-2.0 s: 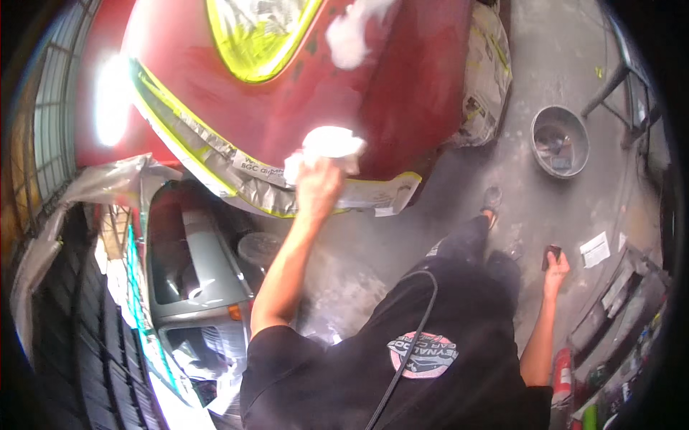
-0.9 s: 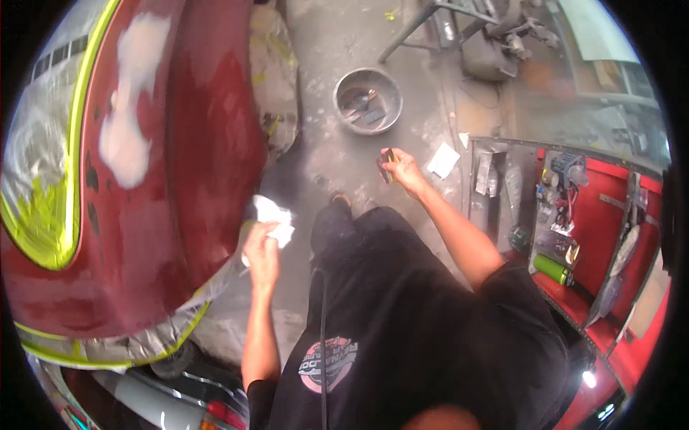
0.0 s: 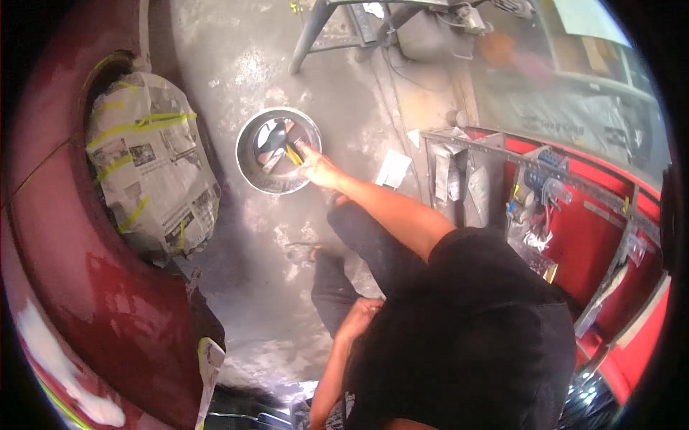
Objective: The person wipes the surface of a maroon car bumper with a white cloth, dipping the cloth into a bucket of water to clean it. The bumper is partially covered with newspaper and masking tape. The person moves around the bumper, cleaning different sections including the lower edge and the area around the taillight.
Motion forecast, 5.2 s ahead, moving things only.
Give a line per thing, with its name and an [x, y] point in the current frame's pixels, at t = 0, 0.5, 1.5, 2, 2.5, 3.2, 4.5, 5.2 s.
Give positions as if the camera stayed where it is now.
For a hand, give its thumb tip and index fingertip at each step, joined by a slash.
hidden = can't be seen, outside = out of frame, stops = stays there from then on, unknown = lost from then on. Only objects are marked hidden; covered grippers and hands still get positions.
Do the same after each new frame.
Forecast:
crumpled white cloth: [325, 326] [352, 330] [322, 186] [296, 219] [285, 235] [289, 259] [285, 289] [288, 251]
gray bucket: [279, 150] [279, 150] [276, 156] [279, 185] [280, 189] [278, 203] [283, 226] [284, 195]
lavender-white rag: [374, 10] [374, 10] [374, 10] [374, 10] [374, 10] [374, 10] hidden [397, 38]
left hand: [376, 305]/[383, 307] [381, 327]/[384, 319] [311, 180]/[304, 179] [285, 214]/[279, 212] [269, 228]/[268, 227] [265, 254]/[269, 249] [267, 284]/[272, 283] [267, 250]/[271, 245]
right hand: [304, 172]/[301, 145] [347, 218]/[338, 210] [274, 143]/[276, 134] [279, 164]/[278, 158] [265, 187]/[263, 183] [398, 34]/[395, 30] [358, 16]/[356, 15] [405, 36]/[406, 33]

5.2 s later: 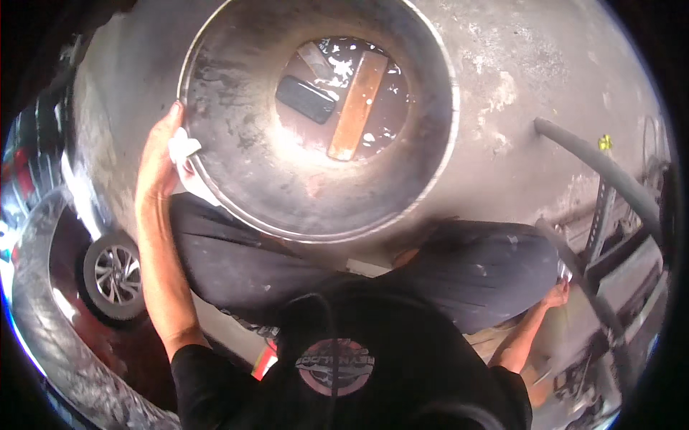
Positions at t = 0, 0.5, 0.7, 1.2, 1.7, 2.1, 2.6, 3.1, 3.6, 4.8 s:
crumpled white cloth: [186, 156] [211, 159] [188, 148] [153, 144] [152, 169] [153, 189] [150, 188] [158, 183] [158, 184] [153, 185]
gray bucket: [320, 116] [287, 117] [243, 127] [189, 129] [193, 126] [187, 133] [177, 134] [174, 136] stops
lavender-white rag: [563, 272] [582, 345] hidden [207, 133] [272, 117] [245, 117] hidden hidden hidden hidden
left hand: [176, 108]/[195, 109] [206, 118]/[219, 102] [182, 114]/[196, 95] [141, 120]/[154, 103] [148, 162]/[146, 147] [145, 172]/[143, 158] [143, 173]/[138, 154] [149, 171]/[145, 154] [150, 168]/[145, 153] [147, 172]/[142, 158]
right hand: [564, 283]/[566, 282] [599, 396]/[614, 385] unknown

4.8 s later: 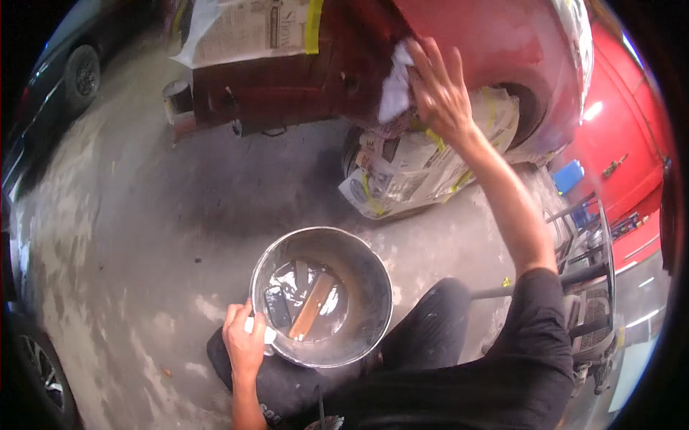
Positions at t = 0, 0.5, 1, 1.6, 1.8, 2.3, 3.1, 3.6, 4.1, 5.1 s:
gray bucket: [321, 297] [322, 299] [324, 297] [321, 298] [319, 299] [318, 297] [323, 297] [323, 299] [321, 297] [307, 304]
lavender-white rag: [397, 82] [342, 82] [317, 79] [246, 108] [304, 110] [239, 120] [364, 137] [401, 96] [405, 125] [287, 126]
right hand: [418, 86]/[412, 66] [357, 81]/[348, 53] [325, 81]/[320, 55] [270, 107]/[247, 87] [316, 109]/[301, 87] [266, 109]/[235, 96] [383, 141]/[369, 122] [414, 101]/[406, 74] [412, 135]/[402, 117] [323, 121]/[316, 111]

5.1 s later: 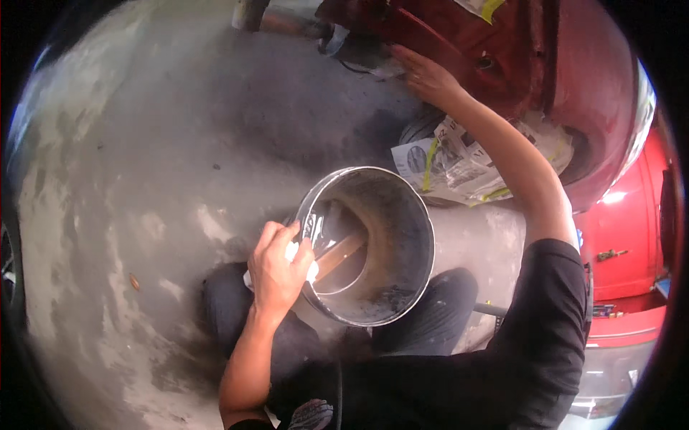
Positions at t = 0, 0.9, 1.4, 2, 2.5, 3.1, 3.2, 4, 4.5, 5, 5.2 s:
gray bucket: [363, 246] [346, 247] [360, 245] [367, 248] stops
lavender-white rag: [385, 68] [348, 45] [337, 34] [421, 80] [453, 105] [450, 108] [454, 108] [485, 88] [474, 85] [510, 25] [513, 27]
left hand: [307, 242]/[298, 224] [311, 241]/[300, 226] [305, 245]/[298, 228] [304, 243]/[296, 227] [302, 245]/[295, 229] [303, 243]/[294, 228] [303, 243]/[294, 228] [299, 245]/[293, 230] [298, 243]/[293, 233] [293, 241]/[286, 232] [294, 242]/[286, 232]
right hand: [423, 80]/[419, 69] [398, 51]/[377, 34] [367, 51]/[352, 29] [432, 102]/[426, 83] [464, 132]/[464, 107] [462, 125]/[460, 105] [470, 127]/[468, 107] [502, 108]/[500, 80] [486, 106]/[487, 79] [522, 54]/[529, 31] [523, 58]/[531, 36]

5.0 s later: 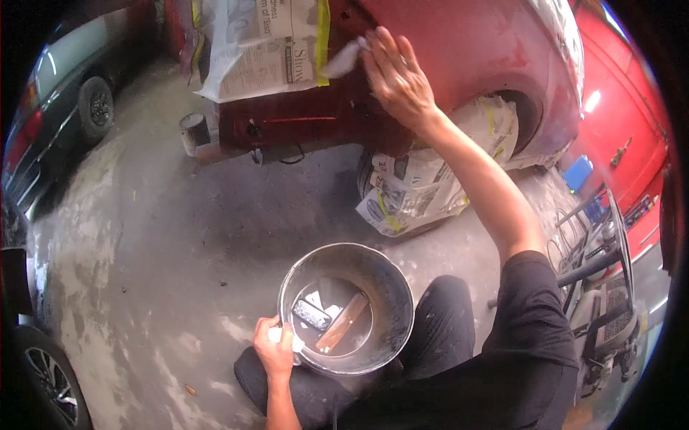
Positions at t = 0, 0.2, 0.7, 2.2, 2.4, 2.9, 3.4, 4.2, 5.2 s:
crumpled white cloth: [286, 340] [289, 339] [286, 338] [280, 344] [277, 341] [277, 346] [279, 343] [273, 345] [283, 338]
lavender-white rag: [350, 57] [354, 56] [328, 38] [405, 112] [394, 142] [406, 114] [424, 144] [408, 152] [354, 324]
left hand: [286, 327]/[278, 322] [287, 327]/[280, 322] [286, 326]/[278, 321] [280, 332]/[273, 326] [278, 329]/[272, 324] [276, 331]/[272, 328] [278, 328]/[275, 324] [272, 329]/[270, 329] [285, 324]/[277, 318]
right hand: [377, 73]/[368, 47] [381, 75]/[373, 49] [355, 44]/[341, 20] [418, 125]/[416, 113] [409, 154]/[409, 141] [421, 121]/[421, 107] [436, 143]/[439, 130] [410, 158]/[415, 146] [359, 333]/[359, 326]

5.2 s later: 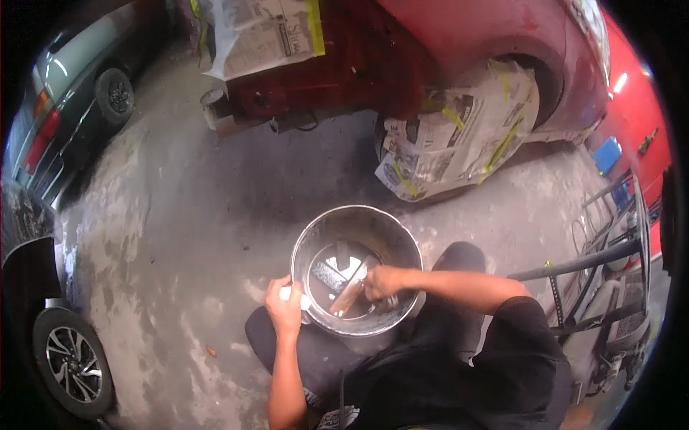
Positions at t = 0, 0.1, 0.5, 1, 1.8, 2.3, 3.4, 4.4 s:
lavender-white rag: [366, 288] [379, 303] [378, 304] [364, 275] [354, 284] [349, 277] [341, 39] [428, 79]
right hand: [370, 297]/[372, 290] [376, 313]/[379, 305] [384, 312]/[378, 312] [369, 284]/[370, 279] [359, 295]/[349, 296] [345, 292]/[350, 287] [355, 59]/[341, 38] [438, 93]/[432, 76]

